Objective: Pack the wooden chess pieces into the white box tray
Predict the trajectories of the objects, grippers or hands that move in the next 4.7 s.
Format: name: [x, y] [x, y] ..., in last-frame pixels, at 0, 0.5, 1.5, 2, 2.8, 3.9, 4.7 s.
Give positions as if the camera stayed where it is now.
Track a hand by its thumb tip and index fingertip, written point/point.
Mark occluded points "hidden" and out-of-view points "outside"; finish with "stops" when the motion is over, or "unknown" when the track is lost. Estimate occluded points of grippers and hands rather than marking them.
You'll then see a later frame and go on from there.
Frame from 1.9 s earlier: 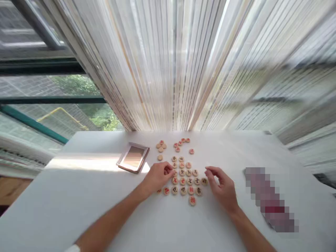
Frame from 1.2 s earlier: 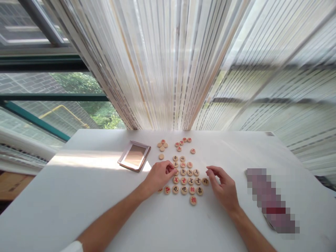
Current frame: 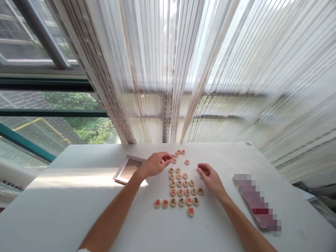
round wooden chess piece with red character: [183, 152] [181, 156] [174, 171] [173, 169] [177, 169] [174, 168] [175, 172]
left hand: [172, 160]/[173, 160] [167, 158]/[168, 158] [177, 172]/[173, 169] [174, 174]/[174, 168] [178, 177]/[178, 174] [175, 174]/[175, 168] [181, 171]/[177, 171]

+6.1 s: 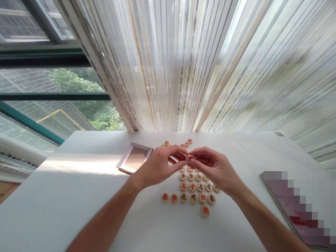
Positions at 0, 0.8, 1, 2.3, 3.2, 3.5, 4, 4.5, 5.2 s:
round wooden chess piece with red character: [189, 159] [187, 159] [187, 159] [188, 160] [186, 159] [188, 162] [186, 166] [175, 178] [175, 175]
left hand: [189, 164]/[191, 158] [187, 165]/[189, 158] [187, 161]/[189, 156] [184, 151]/[190, 156] [188, 166]/[187, 157] [190, 170]/[191, 161] [187, 173]/[189, 166] [175, 182]/[176, 178] [174, 179]/[177, 173]
right hand: [190, 163]/[189, 156] [190, 157]/[185, 153] [190, 159]/[186, 153] [187, 165]/[186, 157] [190, 166]/[186, 156] [189, 166]/[189, 160] [189, 163]/[189, 164] [206, 142]/[205, 146] [204, 144]/[204, 147]

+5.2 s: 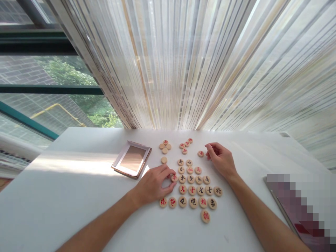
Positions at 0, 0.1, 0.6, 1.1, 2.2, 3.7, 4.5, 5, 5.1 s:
round wooden chess piece with black character: [169, 147] [169, 147] [169, 147] [169, 147] hidden [191, 151] [193, 156] stops
left hand: [173, 182]/[176, 175] [173, 183]/[176, 176] [173, 183]/[176, 175] [167, 161]/[170, 156] [170, 150]/[171, 149] [191, 157]/[197, 149] [194, 162]/[195, 153] stops
right hand: [206, 145]/[206, 148] [207, 145]/[206, 148] [206, 145]/[206, 148] [206, 146]/[205, 146] [206, 147]/[204, 147] [196, 162]/[194, 154] stops

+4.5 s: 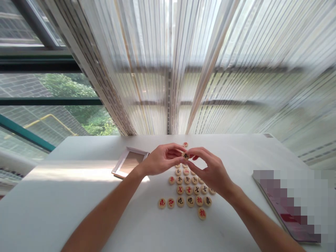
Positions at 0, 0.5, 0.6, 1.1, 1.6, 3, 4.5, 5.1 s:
round wooden chess piece with black character: [186, 155] [186, 157] [186, 156] [187, 162] [184, 162] [185, 159] [185, 158] [184, 162]
left hand: [186, 160]/[188, 153] [186, 161]/[187, 155] [186, 161]/[187, 155] [187, 169]/[191, 161] [184, 169]/[187, 161] [186, 161]/[186, 157] [187, 166]/[189, 157] [185, 168]/[187, 161]
right hand: [187, 161]/[185, 155] [189, 160]/[185, 154] [189, 161]/[185, 155] [186, 164]/[189, 162] [187, 160]/[186, 160] [186, 166]/[186, 160] [186, 162]/[186, 158] [187, 159]/[185, 161]

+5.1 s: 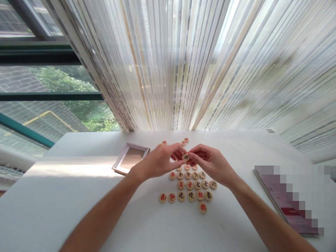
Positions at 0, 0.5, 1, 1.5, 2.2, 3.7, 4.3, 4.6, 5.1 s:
round wooden chess piece with black character: [186, 157] [185, 153] [185, 153] [186, 158] [187, 152] [178, 154] [172, 159] stops
left hand: [187, 163]/[189, 157] [187, 162]/[185, 152] [184, 155]/[186, 151] [190, 157]/[185, 156] [187, 157]/[188, 150] [178, 161]/[179, 154] [174, 164]/[174, 160] [172, 164]/[171, 161] [173, 163]/[171, 160]
right hand: [189, 154]/[187, 156] [187, 159]/[185, 152] [187, 160]/[185, 152] [186, 163]/[185, 156] [187, 158]/[185, 150] [203, 139]/[203, 140] [206, 140]/[206, 141] stops

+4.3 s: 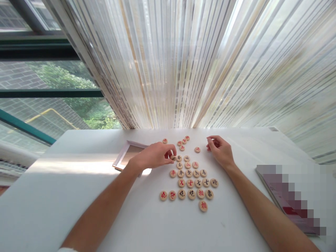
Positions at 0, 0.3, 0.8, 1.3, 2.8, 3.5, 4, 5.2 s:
round wooden chess piece with black character: [173, 157] [172, 159] [171, 159] [171, 158] [173, 164] stops
left hand: [175, 163]/[174, 158] [173, 162]/[172, 160] [174, 161]/[171, 158] [172, 160]/[172, 159] [176, 166]/[174, 165] stops

